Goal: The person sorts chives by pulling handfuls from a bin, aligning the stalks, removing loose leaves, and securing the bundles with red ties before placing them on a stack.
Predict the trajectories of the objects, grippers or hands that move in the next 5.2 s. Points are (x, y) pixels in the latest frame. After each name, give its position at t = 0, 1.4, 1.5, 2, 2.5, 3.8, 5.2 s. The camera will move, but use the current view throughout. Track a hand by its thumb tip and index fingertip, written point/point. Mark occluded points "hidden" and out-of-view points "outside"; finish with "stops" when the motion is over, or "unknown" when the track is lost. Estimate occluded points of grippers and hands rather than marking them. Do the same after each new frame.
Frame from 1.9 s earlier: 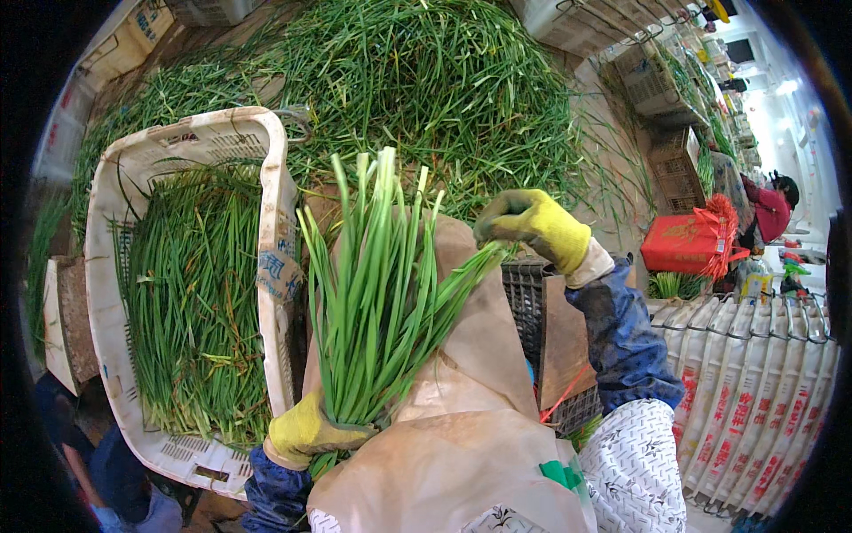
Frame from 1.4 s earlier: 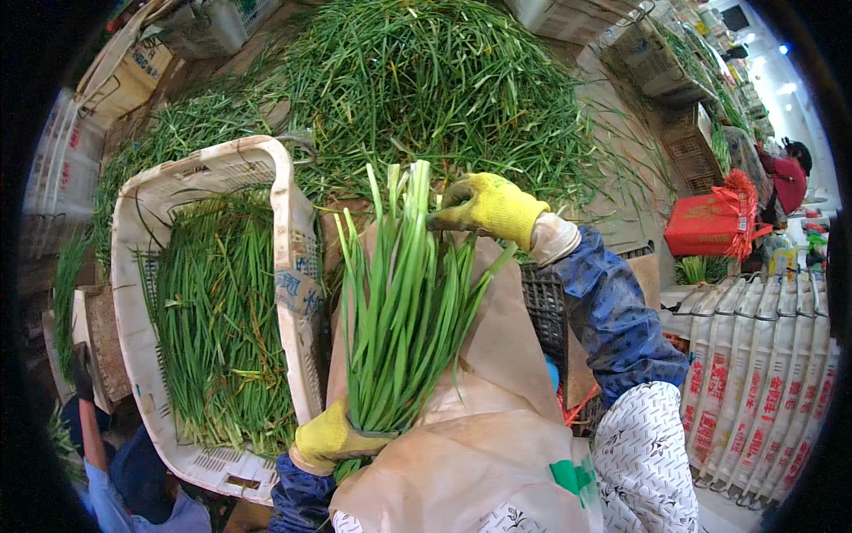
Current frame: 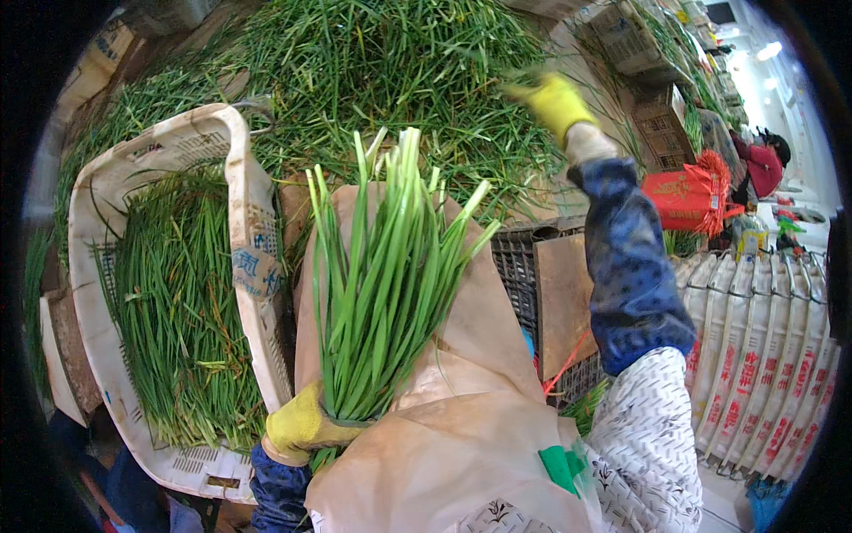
bunch of green chives: (382, 290) (371, 291) (370, 293) (396, 295) (387, 291) (412, 203) (406, 284)
left hand: (378, 430)/(368, 376) (373, 434)/(354, 371) (366, 434)/(350, 374) (388, 430)/(376, 381) (367, 427)/(354, 367) (280, 310)/(321, 245) (325, 362)/(344, 326)
right hand: (508, 85)/(528, 81) (469, 239)/(465, 222) (473, 218)/(470, 205) (409, 151)/(396, 143) (590, 61)/(602, 54) (520, 181)/(528, 162) (476, 128)/(473, 115)

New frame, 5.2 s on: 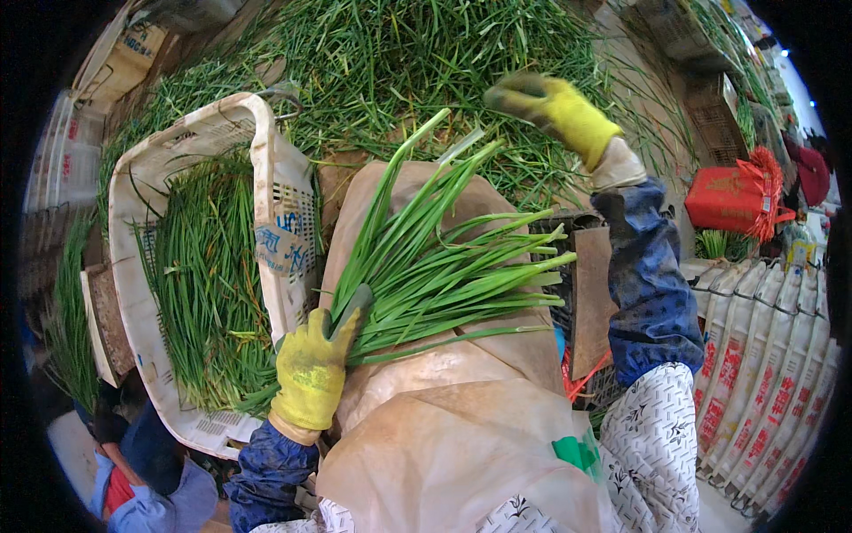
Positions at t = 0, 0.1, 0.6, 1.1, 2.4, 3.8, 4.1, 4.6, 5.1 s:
bunch of green chives: (426, 266) (424, 263) (417, 265) (402, 265) (406, 255) (406, 248) (414, 247) (411, 252) (407, 256)
left hand: (340, 340)/(360, 305) (337, 340)/(357, 305) (320, 349)/(326, 305) (320, 352)/(333, 297) (321, 355)/(315, 296) (327, 357)/(316, 291) (334, 351)/(323, 290) (340, 360)/(324, 299) (339, 363)/(324, 302)
right hand: (496, 105)/(496, 92) (458, 147)/(455, 139) (545, 153)/(542, 143) (458, 239)/(467, 222) (509, 289)/(518, 269) (545, 180)/(538, 186) (687, 77)/(672, 73) (505, 147)/(509, 135) (431, 152)/(445, 129)

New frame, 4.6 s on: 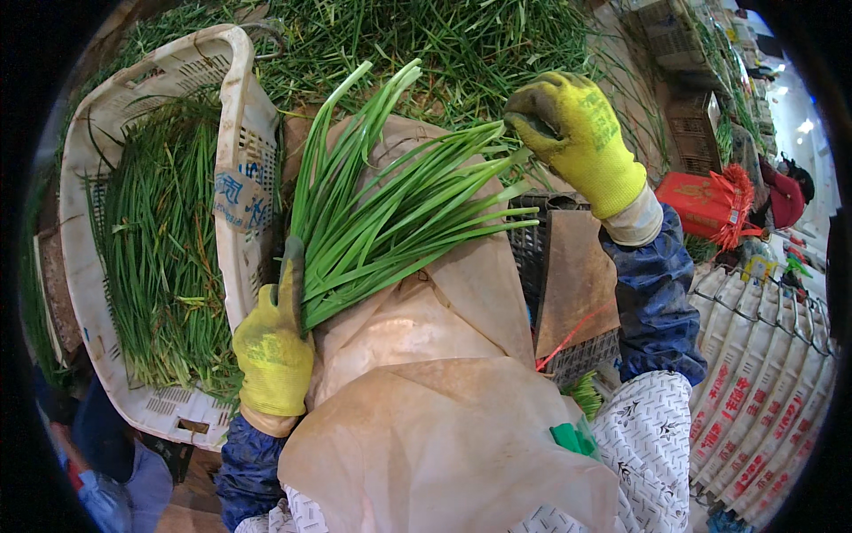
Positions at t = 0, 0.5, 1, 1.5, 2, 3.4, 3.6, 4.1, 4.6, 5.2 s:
bunch of green chives: (386, 213) (381, 217) (394, 216) (394, 216) (377, 215) (397, 210) (371, 215) (445, 131) (593, 70) (329, 241)
left hand: (300, 330)/(286, 260) (299, 333)/(286, 263) (297, 321)/(303, 259) (295, 324)/(300, 251) (294, 324)/(294, 253) (302, 323)/(315, 259) (281, 336)/(277, 257) (330, 262)/(363, 144) (317, 246)/(305, 87) (227, 232)/(266, 162)
right hand: (511, 114)/(517, 103) (426, 108)/(441, 88) (436, 60)/(415, 56) (505, 131)/(492, 127) (596, 54)/(584, 37) (585, 42)/(585, 48) (551, 130)/(521, 142) (514, 119)/(415, 95) (558, 141)/(547, 89) (391, 309)/(388, 208)

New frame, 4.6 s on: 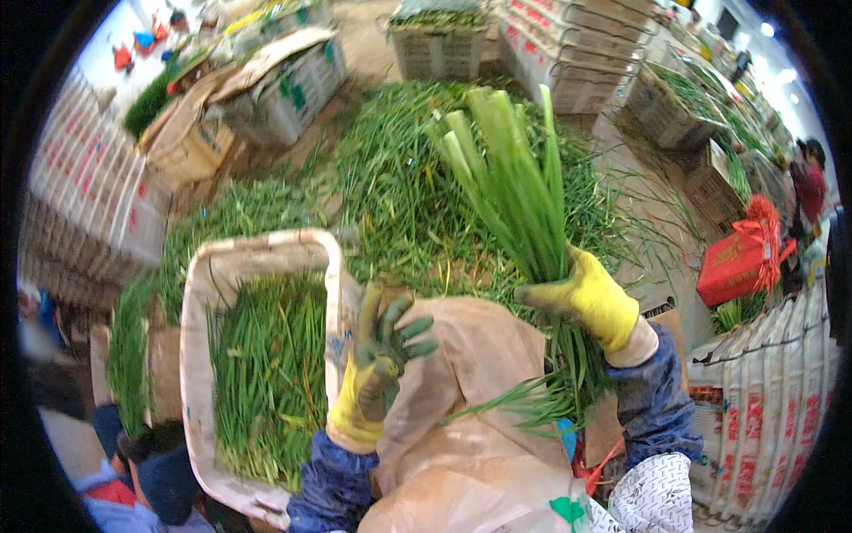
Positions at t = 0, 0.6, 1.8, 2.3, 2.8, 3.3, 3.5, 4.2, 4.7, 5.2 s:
bunch of green chives: (535, 240) (402, 377) (429, 374) (428, 373) (426, 377) (437, 373) (439, 373) (453, 373) (463, 369) (469, 374)
left hand: (387, 366)/(381, 290) (341, 364)/(363, 328) (378, 332)/(391, 306) (386, 331)/(393, 303) (387, 334)/(399, 306) (392, 331)/(402, 302) (394, 333)/(398, 298) (416, 328)/(414, 292) (432, 328)/(435, 281) (444, 325)/(445, 289)
right hand: (516, 299)/(516, 263) (445, 423)/(439, 357) (429, 336)/(433, 335) (418, 334)/(418, 321) (430, 291)/(427, 289) (422, 332)/(433, 333) (424, 328)/(433, 323) (439, 325)/(441, 316) (442, 320)/(437, 293) (484, 244)/(471, 232)

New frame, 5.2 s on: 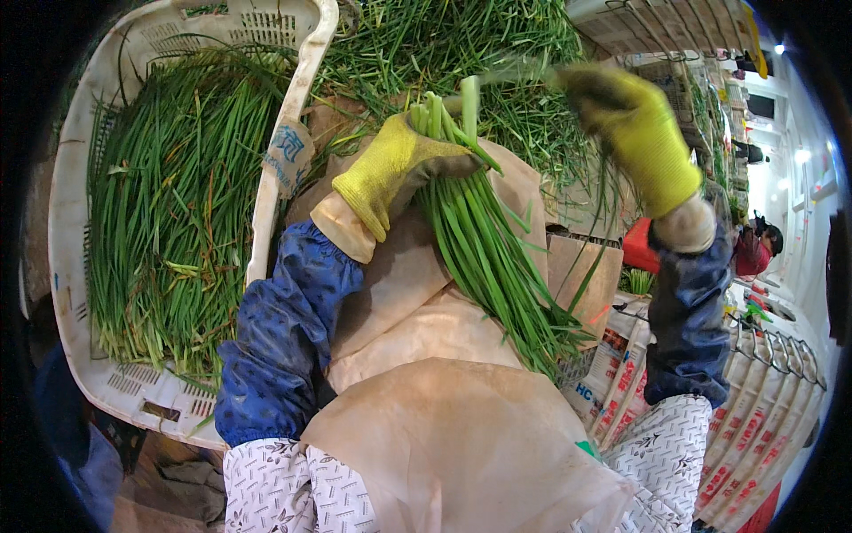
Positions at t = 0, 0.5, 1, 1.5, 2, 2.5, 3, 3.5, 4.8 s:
bunch of green chives: (486, 237) (484, 237) (486, 234) (487, 241) (477, 210) (473, 211) (467, 209) (493, 214) (502, 226)
left hand: (486, 160)/(480, 115) (474, 166)/(477, 127) (485, 164)/(476, 123) (471, 138)/(467, 118) (452, 100)/(483, 92) (437, 99)/(476, 83) (446, 108)/(474, 86) (463, 132)/(484, 115) (498, 147)/(496, 127)
right hand: (587, 95)/(573, 73) (470, 133)/(480, 142) (507, 46)/(494, 29) (412, 115)/(391, 94) (494, 192)/(495, 171) (498, 190)/(497, 166) (469, 200)/(477, 162) (546, 164)/(518, 151) (516, 158)/(511, 142)

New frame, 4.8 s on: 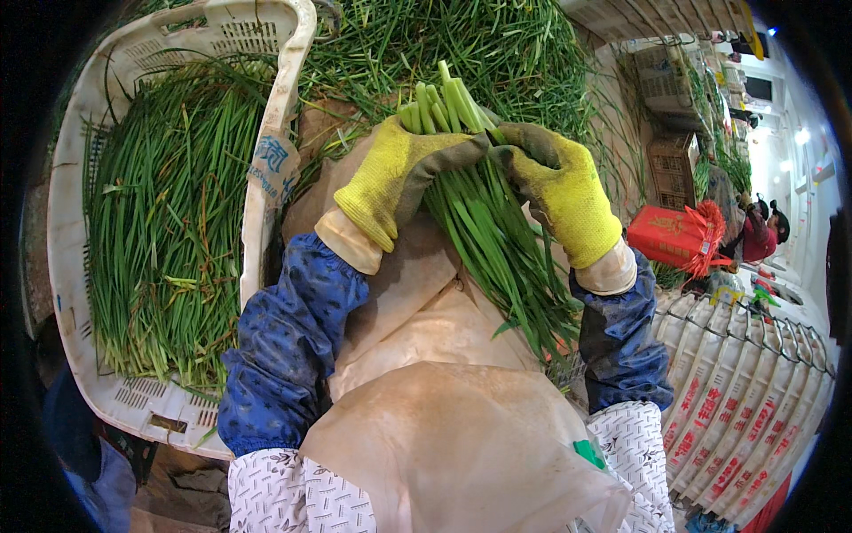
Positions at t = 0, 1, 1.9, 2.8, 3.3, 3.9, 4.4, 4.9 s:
bunch of green chives: (493, 224) (498, 215) (508, 227) (529, 244) (520, 249) (565, 233) (567, 227) (541, 225)
left hand: (482, 142)/(479, 122) (484, 150)/(486, 113) (422, 39)/(455, 49) (549, 66)/(524, 79) (526, 195)/(529, 179) (579, 162)/(596, 124) (476, 113)/(485, 97) (542, 131)/(557, 103)
right hand: (503, 152)/(497, 137) (495, 23)/outside (505, 294)/(471, 259) (519, 298)/(510, 284) (502, 284)/(493, 266) (543, 258)/(535, 245) (548, 251)/(540, 238) (526, 245)/(544, 213)

